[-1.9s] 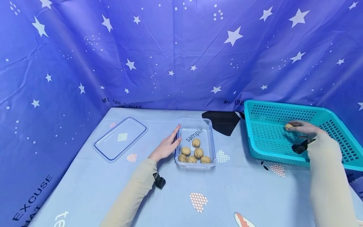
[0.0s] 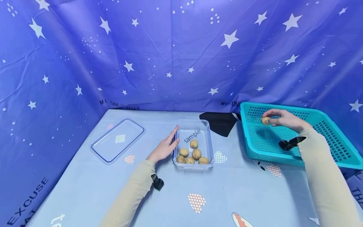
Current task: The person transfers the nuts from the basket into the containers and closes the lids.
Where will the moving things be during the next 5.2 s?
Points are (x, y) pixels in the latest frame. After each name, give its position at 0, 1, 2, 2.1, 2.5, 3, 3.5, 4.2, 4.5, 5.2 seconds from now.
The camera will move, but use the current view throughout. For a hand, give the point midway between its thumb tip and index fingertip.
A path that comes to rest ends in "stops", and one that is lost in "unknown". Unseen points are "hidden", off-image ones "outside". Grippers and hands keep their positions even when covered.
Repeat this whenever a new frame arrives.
tan walnut: (265, 120) (249, 119) (216, 133) (214, 135) (207, 138) (203, 145) stops
clear lid with blue seal: (119, 139) (119, 139) (119, 139) (119, 139) (119, 139) (119, 139) (119, 139) (119, 139) (120, 140) (124, 145)
right hand: (268, 119) (251, 119) (217, 134) (214, 136) (207, 139) (205, 137) (201, 137) (185, 139) (180, 137) (168, 140)

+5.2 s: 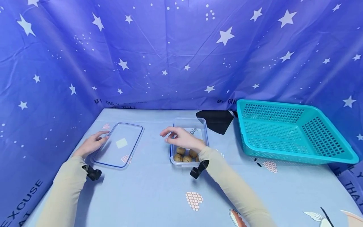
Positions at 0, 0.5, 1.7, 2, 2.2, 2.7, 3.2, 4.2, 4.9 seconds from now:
clear lid with blue seal: (120, 144) (125, 145) (134, 135) (137, 129) (142, 127) (159, 123) (173, 122) (187, 126) (191, 103)
left hand: (110, 134) (112, 138) (118, 130) (121, 125) (125, 124) (141, 119) (156, 116) (170, 120) (170, 103)
right hand: (164, 138) (149, 134) (150, 128) (154, 122) (160, 120) (178, 117) (194, 115) (210, 120) (217, 103)

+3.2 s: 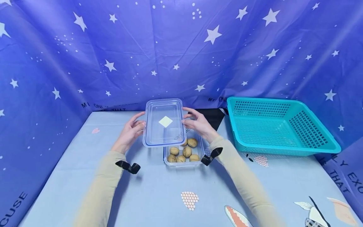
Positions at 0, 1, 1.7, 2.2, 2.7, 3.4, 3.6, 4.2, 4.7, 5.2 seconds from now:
clear lid with blue seal: (164, 123) (179, 126) (182, 103) (186, 112) (182, 126) (183, 134) (183, 136) (183, 140) (183, 139) (184, 136)
left hand: (146, 118) (161, 121) (160, 104) (161, 110) (166, 127) (168, 133) (168, 135) (168, 139) (169, 136) (169, 132)
right hand: (185, 114) (201, 119) (207, 102) (208, 103) (201, 115) (199, 124) (200, 126) (200, 130) (201, 130) (200, 125)

